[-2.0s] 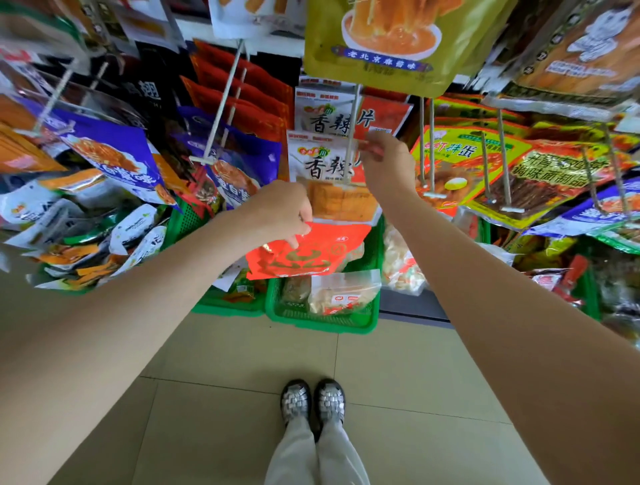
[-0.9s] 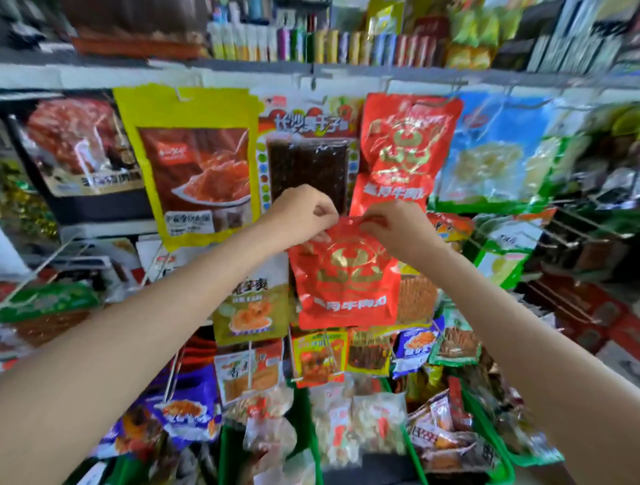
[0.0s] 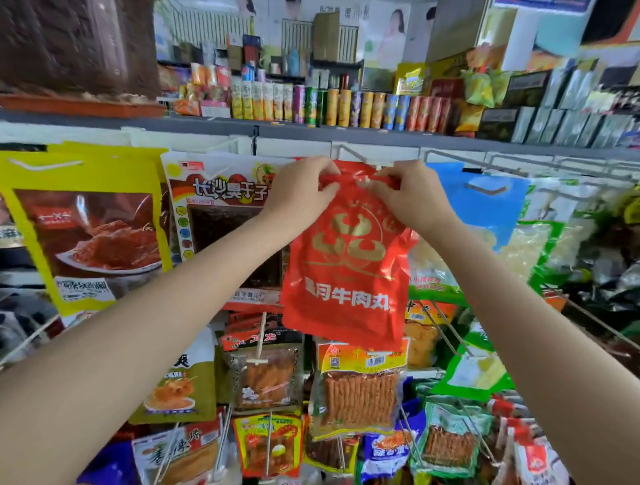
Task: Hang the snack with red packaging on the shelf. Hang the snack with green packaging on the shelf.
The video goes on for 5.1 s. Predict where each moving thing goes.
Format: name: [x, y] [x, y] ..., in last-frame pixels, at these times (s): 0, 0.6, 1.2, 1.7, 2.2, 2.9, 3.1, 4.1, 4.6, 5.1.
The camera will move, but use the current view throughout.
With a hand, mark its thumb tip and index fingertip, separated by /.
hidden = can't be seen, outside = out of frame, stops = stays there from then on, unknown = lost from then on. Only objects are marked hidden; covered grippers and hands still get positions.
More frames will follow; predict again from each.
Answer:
red beef ball snack bag: [348, 258] [350, 239] [335, 244] stops
green-topped spicy strip packet: outside outside outside outside outside outside outside outside [613, 434] outside
left hand: [336, 181]/[339, 175] [293, 253]/[309, 241] [214, 315]/[236, 308] outside/[30, 374] outside outside outside [554, 439]/[535, 436] outside outside
right hand: [363, 177]/[366, 181] [347, 244]/[341, 245] [279, 331]/[269, 332] [97, 352]/[94, 354] outside outside outside [576, 447]/[556, 431] outside outside

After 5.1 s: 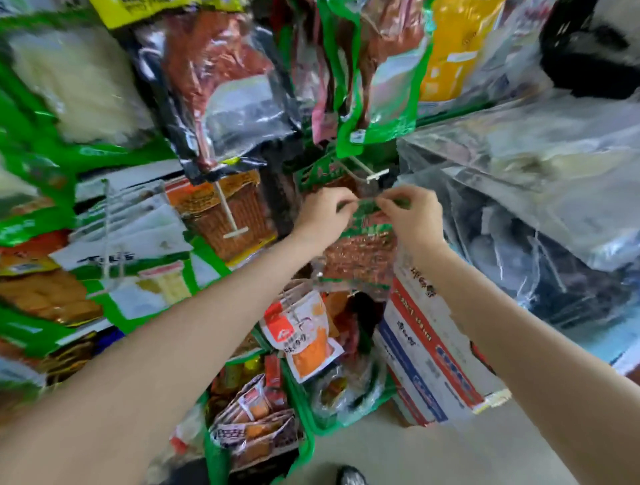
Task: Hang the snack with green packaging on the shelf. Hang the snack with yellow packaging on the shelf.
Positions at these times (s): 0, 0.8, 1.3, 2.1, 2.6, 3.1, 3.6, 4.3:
green-topped spicy strip packet: [358, 250] [354, 230] [338, 227] [334, 203] [334, 203] hidden hidden hidden
left hand: [355, 200]/[359, 201] [356, 168]/[358, 168] [342, 175]/[341, 168] [228, 338]/[247, 300] outside outside outside unknown
right hand: [381, 200]/[375, 200] [387, 172]/[375, 169] [382, 186]/[375, 165] [290, 280]/[280, 260] outside outside outside outside

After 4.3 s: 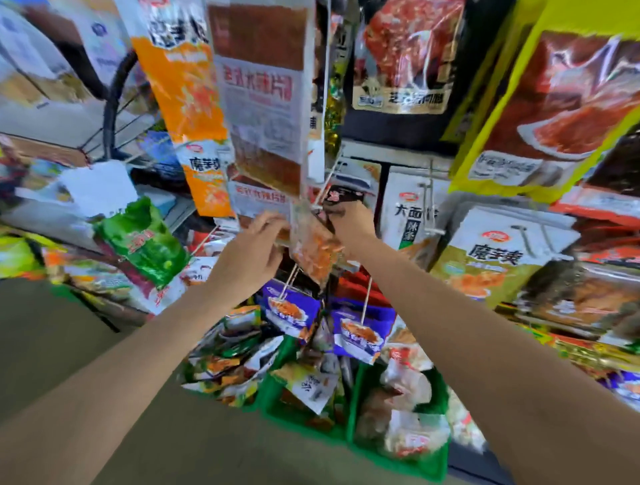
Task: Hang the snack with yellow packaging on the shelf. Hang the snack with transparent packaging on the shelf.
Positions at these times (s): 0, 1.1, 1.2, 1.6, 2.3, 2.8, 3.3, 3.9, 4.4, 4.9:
clear snack packet with black and red top: [320, 240] [582, 346] [610, 345] [624, 306] [605, 302] [592, 299] [601, 296] stops
clear snack packet with black and red top: hidden [334, 225] [334, 225] [334, 225] [334, 225] [334, 225] [334, 225] [322, 237] [374, 316] [530, 338]
left hand: [275, 247]/[285, 223] [594, 293]/[600, 301] [633, 290]/outside outside outside [623, 287]/outside [373, 278]/[391, 253] [262, 245]/[280, 219] [354, 261]/[360, 228] [567, 312]/[558, 317]
right hand: [329, 215]/[324, 213] outside outside outside outside outside [408, 277]/[396, 264] [330, 215]/[338, 212] [385, 259]/[384, 264] [592, 330]/[594, 327]

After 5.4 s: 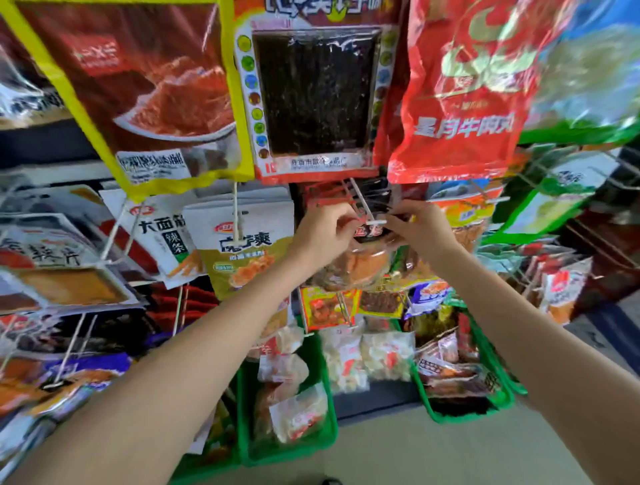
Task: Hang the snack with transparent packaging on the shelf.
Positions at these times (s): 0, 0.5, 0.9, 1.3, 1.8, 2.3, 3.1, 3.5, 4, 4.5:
clear snack packet with black and red top: [358, 255] [357, 250] [371, 237] stops
white and red spicy slice packet: [58, 268] [58, 268] [58, 268] [56, 273] [37, 280] [92, 444] [265, 363] [262, 357] [255, 331] [228, 341]
left hand: [357, 221]/[358, 227] [339, 226]/[342, 194] [239, 300]/[248, 263] outside/[10, 307] outside [92, 368]/[96, 324] [255, 351]/[257, 342] [255, 349]/[258, 336] [242, 324]/[249, 314] [161, 338]/[172, 318]
right hand: [381, 218]/[383, 221] [381, 219]/[377, 194] [295, 284]/[288, 275] [53, 287]/[85, 239] [39, 240]/[42, 248] [92, 353]/[94, 368] [273, 342]/[275, 351] [269, 335]/[271, 343] [276, 321]/[269, 317] [199, 335]/[187, 322]

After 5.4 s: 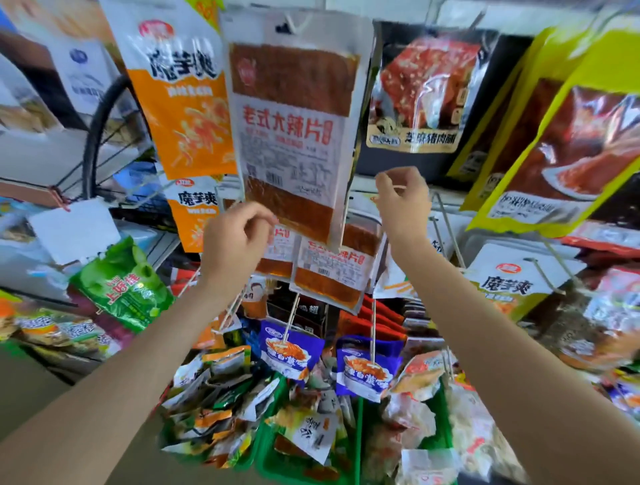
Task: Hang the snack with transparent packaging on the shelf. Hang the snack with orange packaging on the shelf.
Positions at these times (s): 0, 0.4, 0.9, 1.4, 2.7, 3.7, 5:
large clear spicy sheet packet: [292, 130] [291, 134] [283, 132] [281, 136] [317, 135] stops
orange and white konjac snack bag: [180, 90] [180, 90] [180, 90] [180, 90] [100, 104] [130, 263] [184, 217]
left hand: [259, 216]/[277, 219] [268, 135]/[272, 97] [276, 123]/[272, 82] [241, 123]/[240, 82] outside [123, 209]/[129, 214] [121, 136]/[131, 136]
right hand: [383, 172]/[381, 177] [328, 78]/[336, 84] [306, 119]/[309, 130] [315, 95]/[308, 74] [146, 45]/[169, 4] [146, 213]/[145, 224] [173, 158]/[164, 165]

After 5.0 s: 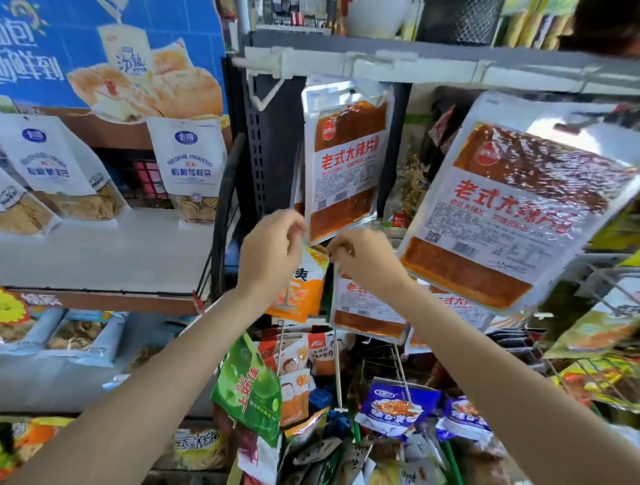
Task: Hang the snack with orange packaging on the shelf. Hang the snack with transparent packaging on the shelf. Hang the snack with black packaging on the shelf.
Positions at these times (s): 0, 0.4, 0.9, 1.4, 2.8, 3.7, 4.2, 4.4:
large clear spicy sheet packet: [515, 205] [491, 204] [513, 187] [382, 215] [367, 172] [397, 169] stops
black pork jerky bag: hidden hidden hidden [554, 176] [554, 176] [544, 192] outside outside
left hand: [294, 228]/[304, 226] [457, 157]/[450, 107] [496, 69]/[497, 81] [330, 103]/[339, 122] [391, 170]/[401, 133] [535, 166]/[525, 140] outside outside
right hand: [346, 243]/[327, 250] [599, 162]/[608, 119] outside [449, 92]/[446, 97] [465, 91]/[437, 76] [533, 164]/[563, 120] outside/[623, 163] outside

